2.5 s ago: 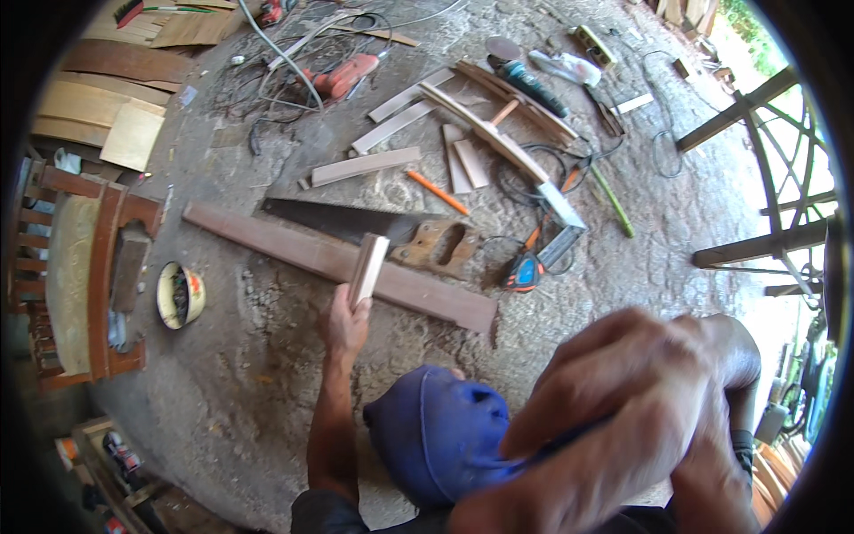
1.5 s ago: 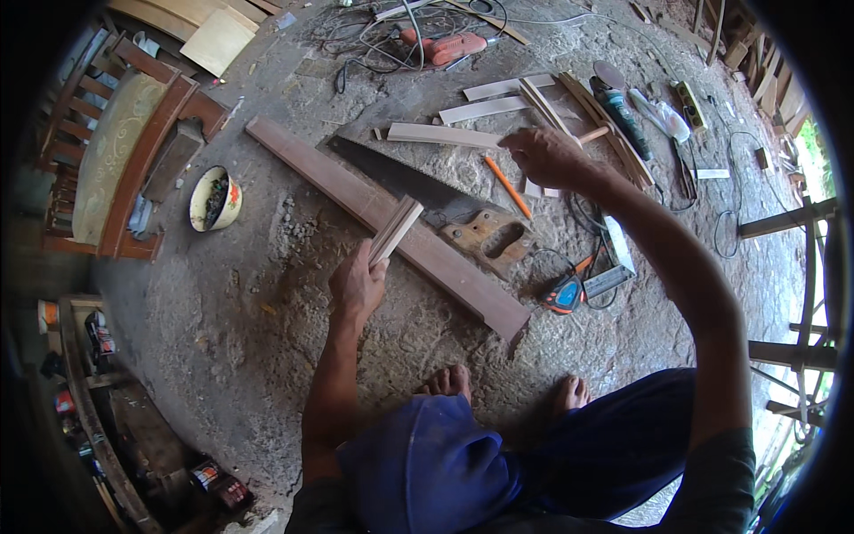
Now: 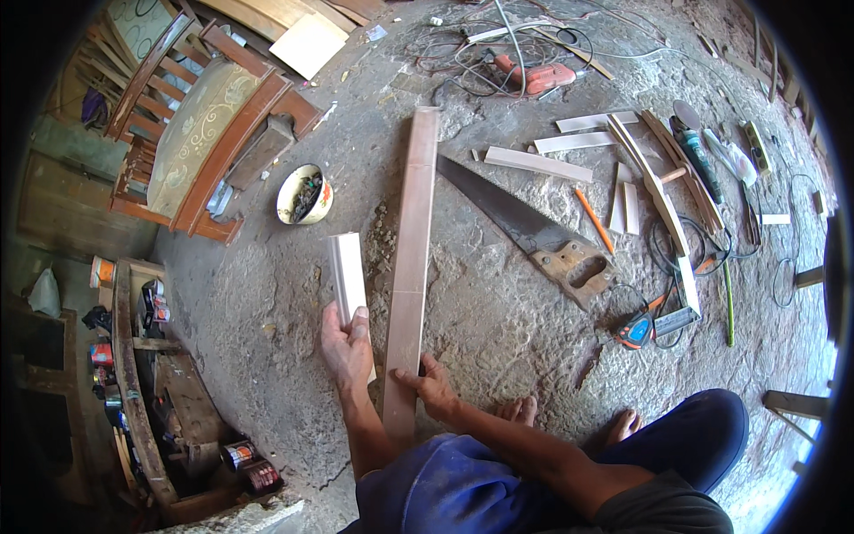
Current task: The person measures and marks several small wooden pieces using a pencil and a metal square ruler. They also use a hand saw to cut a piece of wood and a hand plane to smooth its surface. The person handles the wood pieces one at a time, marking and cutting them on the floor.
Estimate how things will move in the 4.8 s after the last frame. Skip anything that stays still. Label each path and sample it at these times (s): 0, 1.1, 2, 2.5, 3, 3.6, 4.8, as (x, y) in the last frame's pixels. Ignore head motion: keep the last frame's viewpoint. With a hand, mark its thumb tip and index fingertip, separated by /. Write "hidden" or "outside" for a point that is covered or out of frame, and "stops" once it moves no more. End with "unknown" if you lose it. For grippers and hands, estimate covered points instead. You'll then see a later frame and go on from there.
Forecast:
bundle of short pale wooden slats: (352, 300) (412, 305) (404, 307) (413, 305) (419, 302) (417, 303) (411, 311)
orange carpenter's pencil: (595, 220) (595, 220) (587, 209) hidden hidden hidden (438, 274)
metal try square: (687, 286) (687, 286) (687, 286) (687, 286) (701, 282) (671, 149) (383, 283)
left hand: (361, 311)/(350, 301) (420, 321)/(403, 319) (412, 323)/(393, 315) (417, 325)/(401, 318) (425, 323)/(408, 318) (424, 323)/(405, 314) (422, 318)/(404, 308)
right hand: (399, 370)/(400, 357) (471, 311)/(474, 326) (592, 225)/(587, 217) (681, 249)/(683, 246) (713, 295)/(715, 304) (748, 202)/(745, 185) (425, 292)/(427, 293)

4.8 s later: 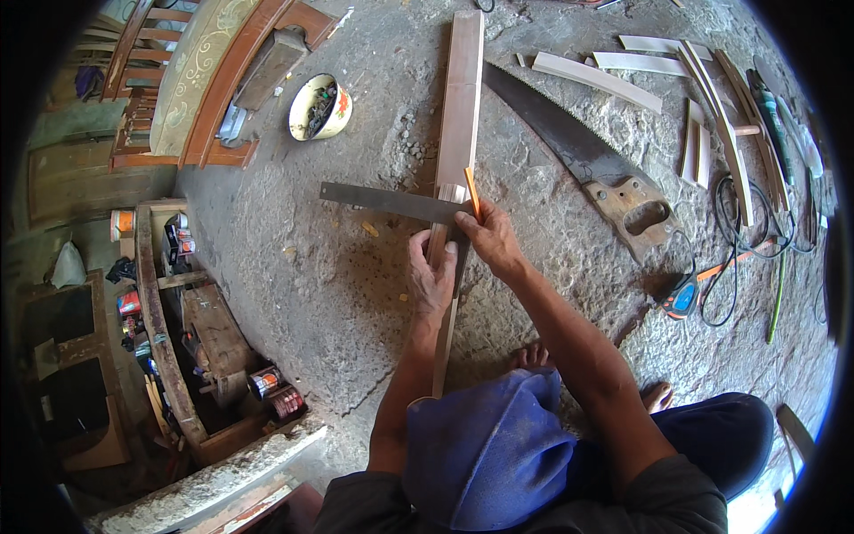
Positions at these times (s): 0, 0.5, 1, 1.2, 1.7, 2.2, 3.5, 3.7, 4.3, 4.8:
bundle of short pale wooden slats: (440, 236) (441, 231) (441, 230) (441, 231) (443, 227) (442, 227) (443, 235) (447, 228) (454, 231) (462, 231)
orange carpenter's pencil: (474, 195) (474, 197) (475, 196) (475, 197) (514, 142) (484, 190) (479, 197) (549, 163) (555, 170) (510, 217)
metal try square: (407, 206) (409, 206) (409, 206) (409, 207) (409, 206) (409, 207) (408, 205) (464, 134) (485, 146) (483, 147)
left hand: (452, 245)/(433, 232) (469, 264)/(442, 222) (464, 262)/(441, 223) (465, 262)/(441, 222) (470, 261)/(445, 220) (470, 260)/(445, 219) (446, 261)/(431, 228) (450, 254)/(430, 224) (447, 256)/(436, 223) (461, 248)/(486, 235)
right hand: (458, 215)/(459, 215) (455, 217)/(452, 216) (455, 220)/(452, 215) (455, 220)/(452, 214) (493, 158)/(482, 164) (464, 198)/(460, 193) (464, 209)/(462, 209) (523, 176)/(519, 176) (542, 184)/(550, 199) (506, 232)/(493, 243)

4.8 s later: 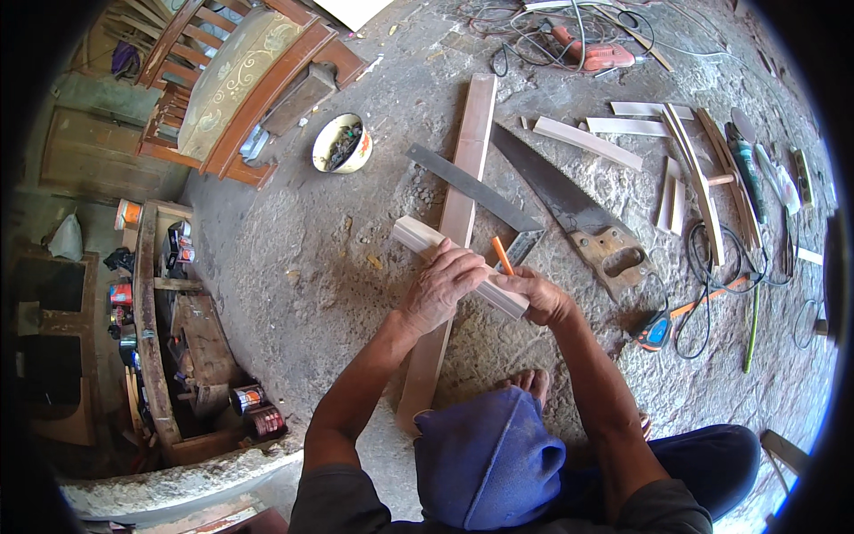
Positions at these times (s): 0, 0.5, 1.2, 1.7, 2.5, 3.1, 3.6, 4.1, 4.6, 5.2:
bundle of short pale wooden slats: (460, 267) (446, 271) (444, 269) (443, 269) (446, 274) (447, 283) stops
orange carpenter's pencil: (503, 258) (476, 286) (529, 237) (531, 221) (489, 244) (493, 253) (494, 256) (497, 258) (500, 258) (493, 255)
metal try square: (486, 196) (486, 196) (479, 193) (482, 196) (402, 239) (379, 241) stops
left hand: (458, 282)/(482, 271) (447, 261)/(431, 247) (445, 288)/(430, 264) (444, 283)/(428, 258) (455, 286)/(436, 265) (475, 307)/(451, 267) (472, 311)/(459, 271) (469, 311)/(460, 278) (469, 308)/(461, 278) (464, 304)/(459, 281)
right hand: (499, 270)/(486, 281) (462, 305)/(454, 299) (524, 249)/(550, 228) (517, 241)/(541, 227) (473, 269)/(476, 259) (471, 279)/(477, 266) (471, 280)/(481, 273) (474, 285)/(483, 278) (488, 274)/(494, 256) (476, 281)/(482, 272)

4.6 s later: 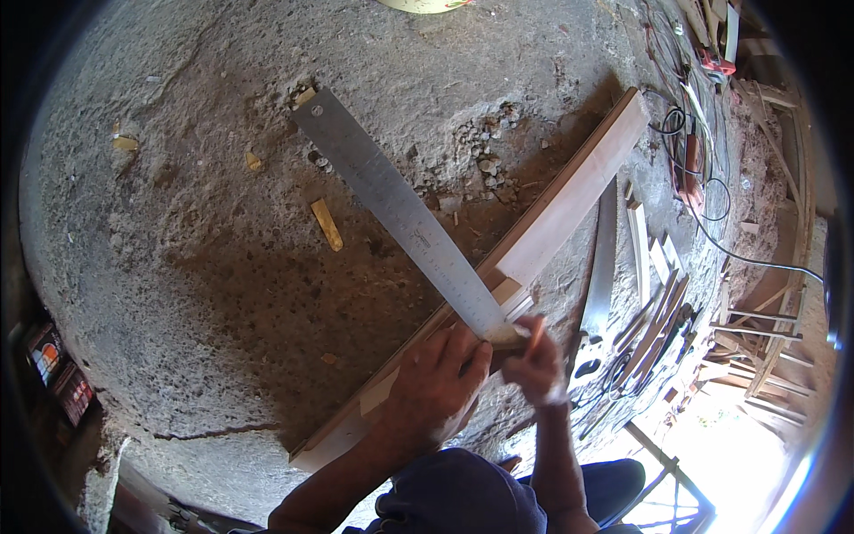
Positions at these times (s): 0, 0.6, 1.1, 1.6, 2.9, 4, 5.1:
bundle of short pale wooden slats: (451, 339) (445, 342) (447, 346) (446, 348) (446, 342) (452, 331) (453, 284)
orange carpenter's pencil: (534, 340) (529, 334) (533, 342) (530, 345) (527, 334) (558, 341) (574, 297)
metal try square: (416, 234) (406, 236) (392, 244) (385, 250) (402, 241) (432, 248) (557, 253)
left hand: (470, 385)/(485, 348) (473, 384)/(480, 351) (472, 389)/(480, 356) (473, 389)/(482, 357) (475, 387)/(483, 351) (459, 367)/(478, 332) (440, 308)/(443, 275)
right hand: (509, 350)/(514, 317) (491, 352)/(494, 334) (493, 361)/(489, 343) (492, 362)/(486, 351) (493, 354)/(484, 343) (518, 328)/(516, 322) (559, 295)/(549, 294)

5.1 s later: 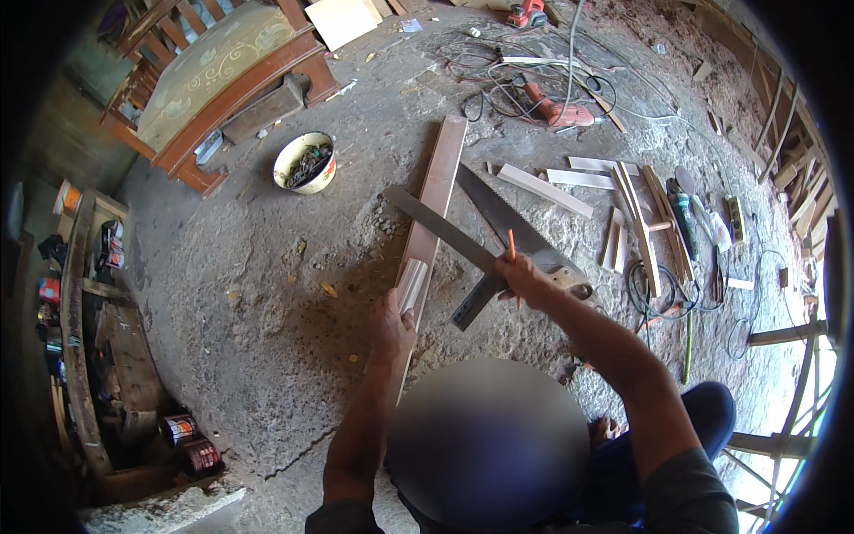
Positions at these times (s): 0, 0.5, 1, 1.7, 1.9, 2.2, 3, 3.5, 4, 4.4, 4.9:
bundle of short pale wooden slats: (407, 292) (514, 268) (622, 137) (611, 190) (598, 195) (591, 217) (592, 211) (595, 218) (560, 273) (584, 305) (605, 327)
single pale wooden slat: hidden hidden hidden hidden hidden hidden hidden (562, 185) (579, 171) (584, 173) (557, 214)
orange carpenter's pencil: (512, 256) (548, 212) (568, 174) (547, 166) (535, 183) (530, 211) (537, 196) (575, 185) (600, 164) (605, 160) (589, 198)
metal try square: (454, 238) (686, 315) stops
left hand: (410, 310)/(397, 290) (490, 290)/(486, 262) (565, 126)/(554, 70) (513, 129)/(480, 106) (509, 140)/(475, 122) (543, 170)/(518, 149) (539, 161)/(507, 140) (549, 161)/(526, 141) (557, 231)/(537, 202) (573, 221)/(543, 181) (465, 115)/(468, 130)
right hand: (495, 262)/(495, 268) (549, 244)/(552, 235) (570, 205)/(565, 185) (563, 197)/(534, 202) (553, 207)/(540, 209) (547, 231)/(546, 231) (547, 226)/(534, 216) (571, 206)/(557, 223) (590, 180)/(571, 194) (596, 175)/(575, 185) (586, 229)/(563, 225)

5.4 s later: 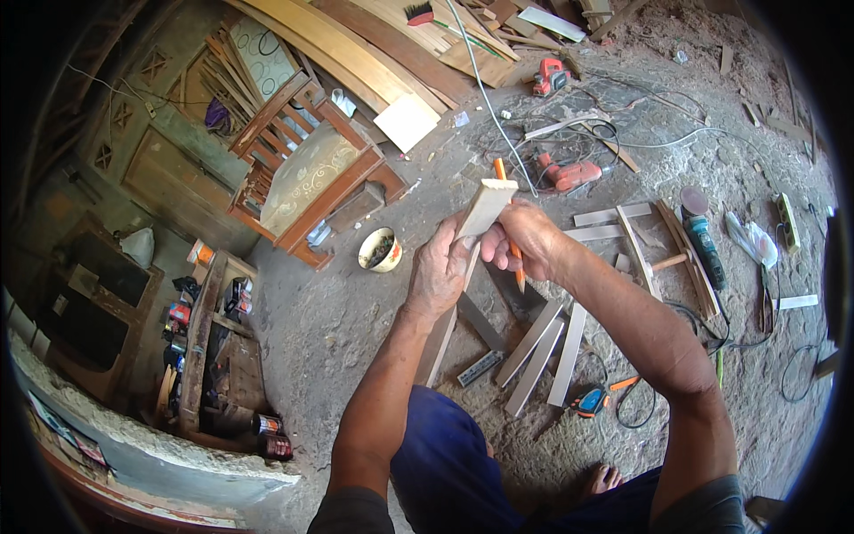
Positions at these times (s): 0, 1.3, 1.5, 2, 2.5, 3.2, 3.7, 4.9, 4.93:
single pale wooden slat: (478, 224) (431, 235) (432, 234) (437, 234) (432, 236) (422, 237) (420, 239) (433, 229) (430, 225)
orange carpenter's pencil: (510, 224) (518, 195) (518, 201) (520, 201) (516, 220) (503, 237) (505, 255) (501, 305) (496, 314)
left hand: (478, 238)/(472, 209) (399, 210)/(434, 197) (400, 209)/(432, 197) (435, 207)/(433, 211) (405, 208)/(419, 211) (383, 212)/(405, 206) (390, 213)/(409, 207) (437, 240)/(439, 238) (434, 240)/(437, 237)
right hand: (488, 204)/(473, 226) (503, 144)/(478, 212) (496, 162)/(480, 217) (482, 220)/(482, 213) (481, 245)/(481, 239) (468, 256)/(467, 255) (475, 261)/(473, 265) (515, 320)/(517, 320) (511, 328)/(515, 328)

